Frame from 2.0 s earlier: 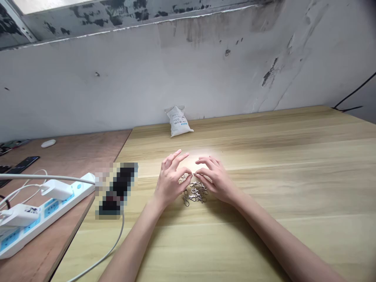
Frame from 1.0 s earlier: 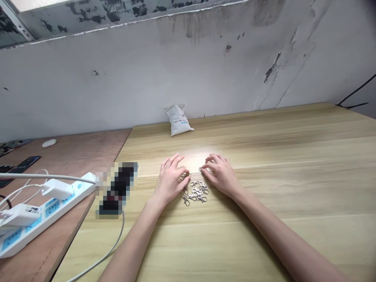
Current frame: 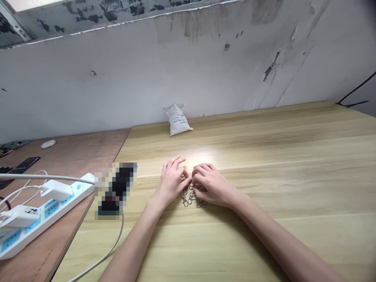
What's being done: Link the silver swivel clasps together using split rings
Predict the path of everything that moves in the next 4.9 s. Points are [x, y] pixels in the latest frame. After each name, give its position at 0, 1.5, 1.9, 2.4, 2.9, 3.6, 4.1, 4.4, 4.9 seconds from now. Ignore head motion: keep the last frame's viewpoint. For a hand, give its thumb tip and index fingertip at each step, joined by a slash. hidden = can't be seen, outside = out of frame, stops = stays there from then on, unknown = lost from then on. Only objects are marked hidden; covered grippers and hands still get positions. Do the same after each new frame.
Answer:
silver swivel clasp: [193, 184] [195, 174] [193, 173] [195, 170] [199, 168] [199, 156] [200, 166] stops
left hand: [189, 177]/[186, 179] [188, 173]/[188, 175] [188, 174]/[186, 177] [191, 174]/[189, 178] [186, 172]/[187, 174] [181, 171]/[183, 172] [185, 174]/[187, 175] [187, 176]/[186, 178] [188, 175]/[183, 175]
right hand: [195, 185]/[194, 187] [198, 174]/[197, 176] [196, 172]/[194, 174] [200, 168]/[199, 170] [203, 167]/[203, 169] [201, 153]/[201, 157] [207, 166]/[209, 172] [206, 169]/[207, 174] [205, 171]/[206, 175]

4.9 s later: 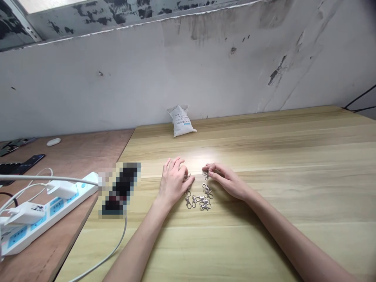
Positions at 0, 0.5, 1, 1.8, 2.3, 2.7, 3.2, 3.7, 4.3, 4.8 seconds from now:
small silver split ring: hidden [192, 167] [192, 168] [200, 175] stops
left hand: [192, 177]/[187, 176] [190, 174]/[188, 173] [191, 169]/[191, 171] [198, 177]/[200, 177] [195, 174]/[198, 174] stops

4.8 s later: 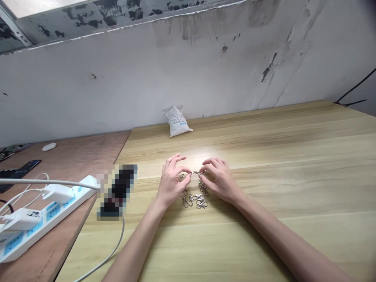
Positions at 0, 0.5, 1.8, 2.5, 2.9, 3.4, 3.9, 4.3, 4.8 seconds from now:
silver swivel clasp: [198, 173] [196, 174] [195, 173] [206, 166] stops
silver swivel clasp: [201, 186] [201, 186] [201, 186] [201, 186] [202, 187] [200, 184] [197, 180] stops
small silver split ring: hidden hidden hidden hidden hidden hidden [190, 178] [189, 176] [188, 170]
left hand: [189, 174]/[191, 175] [191, 174]/[193, 175] [191, 173]/[192, 175] [185, 177]/[184, 175] [180, 175]/[181, 177] [184, 176]/[185, 178] [188, 178]/[186, 179] [189, 176]/[188, 179] [187, 173]/[190, 172]
right hand: [201, 175]/[201, 173] [196, 175]/[198, 175] [198, 174]/[196, 174] [208, 167]/[207, 167] [202, 183]/[203, 184] [201, 178]/[202, 182] [197, 178]/[199, 182] [198, 182]/[199, 185] [198, 182]/[199, 186]

